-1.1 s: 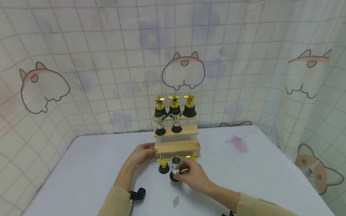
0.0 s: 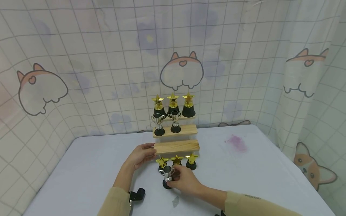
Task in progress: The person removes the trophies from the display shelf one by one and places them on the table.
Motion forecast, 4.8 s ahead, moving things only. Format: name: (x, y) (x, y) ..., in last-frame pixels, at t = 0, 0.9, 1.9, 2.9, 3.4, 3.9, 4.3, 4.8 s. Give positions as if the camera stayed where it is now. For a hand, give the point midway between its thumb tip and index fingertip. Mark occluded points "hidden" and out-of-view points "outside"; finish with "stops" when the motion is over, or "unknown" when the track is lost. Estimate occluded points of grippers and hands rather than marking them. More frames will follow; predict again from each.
small silver cup trophy: (168, 177) (163, 173) (161, 173) stops
right hand: (167, 176) (164, 173) (162, 172) (162, 170) (170, 171) (176, 158) (178, 144) (179, 133)

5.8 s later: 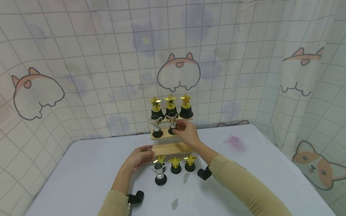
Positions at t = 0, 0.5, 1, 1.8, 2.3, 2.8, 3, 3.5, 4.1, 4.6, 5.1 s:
small silver cup trophy: (172, 124) (172, 125) (172, 125) (173, 126) (176, 131) (176, 136) (176, 138) (178, 143) (180, 152) (179, 165) (179, 171)
right hand: (174, 126) (172, 126) (171, 127) (173, 128) (175, 133) (175, 139) (175, 140) (176, 145) (179, 155) (178, 167) (177, 171)

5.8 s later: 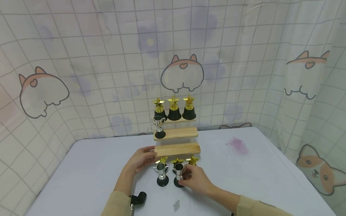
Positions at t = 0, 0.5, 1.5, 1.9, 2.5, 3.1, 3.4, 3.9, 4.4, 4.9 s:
right hand: (178, 176) (177, 174) (184, 169) (187, 161) (181, 144) (170, 135) (167, 131) (163, 129) (160, 129) (159, 129)

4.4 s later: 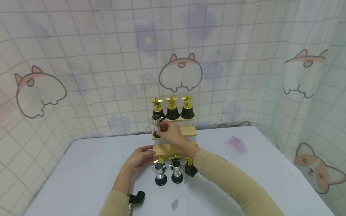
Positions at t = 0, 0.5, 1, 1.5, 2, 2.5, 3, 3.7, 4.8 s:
small silver cup trophy: (157, 127) (157, 126) (158, 126) (163, 127) (172, 129) (180, 133) (186, 136) (197, 150) (196, 167)
right hand: (158, 128) (157, 129) (159, 128) (163, 129) (172, 132) (179, 136) (184, 139) (194, 152) (193, 167)

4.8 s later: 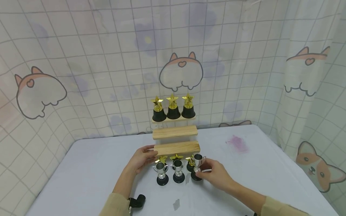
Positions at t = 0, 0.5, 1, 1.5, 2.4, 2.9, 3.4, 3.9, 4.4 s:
right hand: (194, 167) (193, 171) (193, 171) (194, 170) (203, 132) (196, 117) (190, 108) stops

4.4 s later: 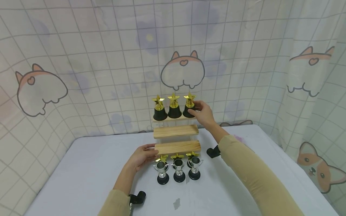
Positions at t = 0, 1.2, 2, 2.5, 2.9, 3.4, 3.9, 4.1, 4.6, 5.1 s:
large gold star trophy: (189, 106) (196, 115) (195, 126) (191, 134) (186, 143) (180, 156) (174, 170) (171, 175) (168, 186) (165, 191)
right hand: (190, 106) (197, 115) (195, 126) (192, 133) (186, 142) (180, 153) (174, 165) (172, 169) (168, 179) (165, 185)

